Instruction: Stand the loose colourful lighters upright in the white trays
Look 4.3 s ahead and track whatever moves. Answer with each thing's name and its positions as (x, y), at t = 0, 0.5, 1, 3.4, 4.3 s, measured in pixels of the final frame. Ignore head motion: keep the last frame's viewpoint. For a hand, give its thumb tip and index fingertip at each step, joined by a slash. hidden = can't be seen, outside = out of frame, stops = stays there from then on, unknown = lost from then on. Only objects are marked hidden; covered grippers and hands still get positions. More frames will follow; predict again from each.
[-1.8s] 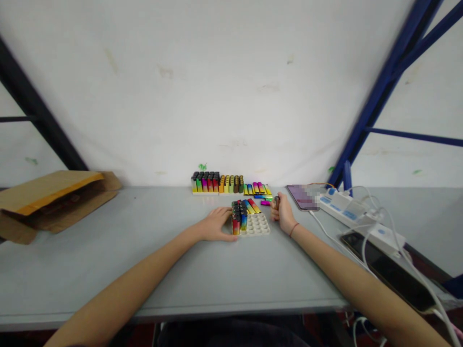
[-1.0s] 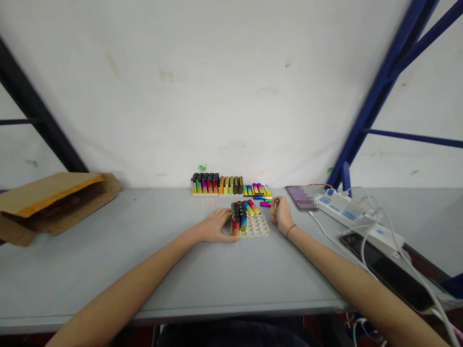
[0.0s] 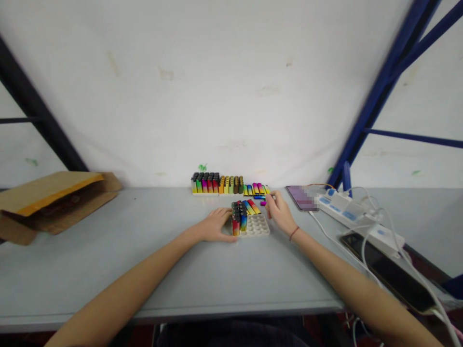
silver and yellow lighter: (273, 200) (246, 224) (243, 228) stops
magenta and yellow lighter: (263, 203) (263, 203) (263, 203) hidden (251, 208)
right hand: (267, 195)/(266, 201) (248, 219)/(245, 216) (266, 202)/(261, 201) unknown

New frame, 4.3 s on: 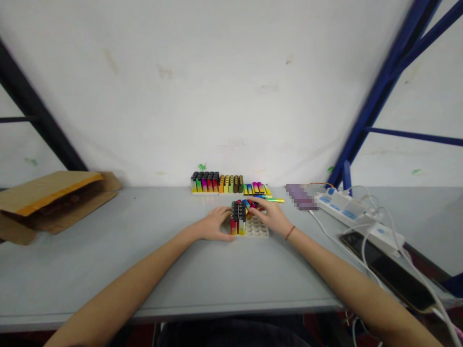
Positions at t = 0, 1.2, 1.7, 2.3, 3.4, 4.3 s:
red and yellow lighter: hidden (258, 206) (261, 204) (272, 203) stops
right hand: (249, 210)/(245, 202) (257, 209)/(258, 210) (262, 207)/(260, 207) (274, 186)/(272, 206) (270, 196)/(270, 205) (275, 191)/(270, 199)

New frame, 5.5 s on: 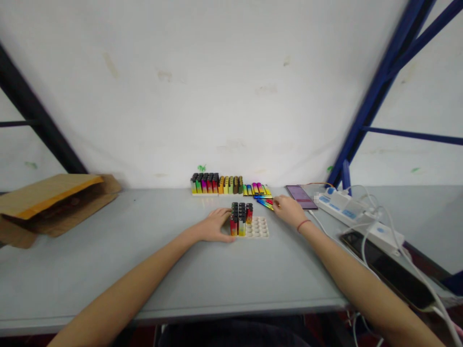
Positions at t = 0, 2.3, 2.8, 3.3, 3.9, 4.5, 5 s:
blue and yellow lighter: (265, 204) hidden (270, 205) (271, 205) (258, 213) (251, 219) (249, 219)

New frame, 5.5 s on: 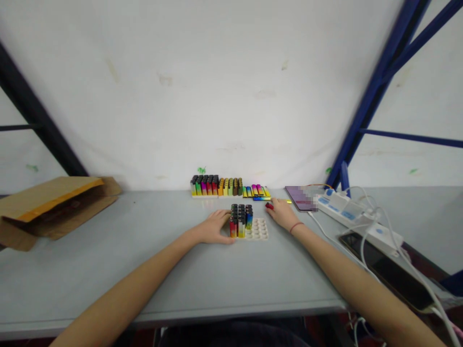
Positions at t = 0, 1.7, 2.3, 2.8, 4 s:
red and yellow lighter: (270, 206) (276, 207) (276, 206) (271, 209) (249, 225)
green and yellow lighter: (289, 201) (289, 201) (289, 201) (289, 201) (275, 200)
right hand: (268, 209)/(271, 207) (277, 199)/(276, 206) (277, 198)/(276, 208) (270, 195)/(270, 205) (280, 203)/(275, 197)

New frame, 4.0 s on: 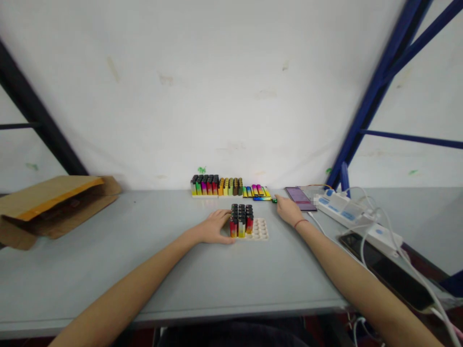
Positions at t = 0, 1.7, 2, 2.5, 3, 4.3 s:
green and yellow lighter: (275, 200) hidden (272, 206) (271, 206) (270, 206) (249, 229)

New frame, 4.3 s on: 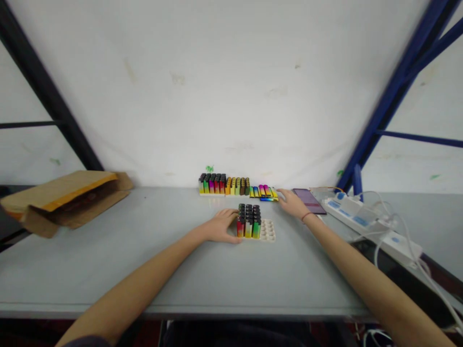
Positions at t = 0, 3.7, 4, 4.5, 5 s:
dark blue and yellow lighter: (268, 199) hidden (275, 203) (267, 209) (263, 213)

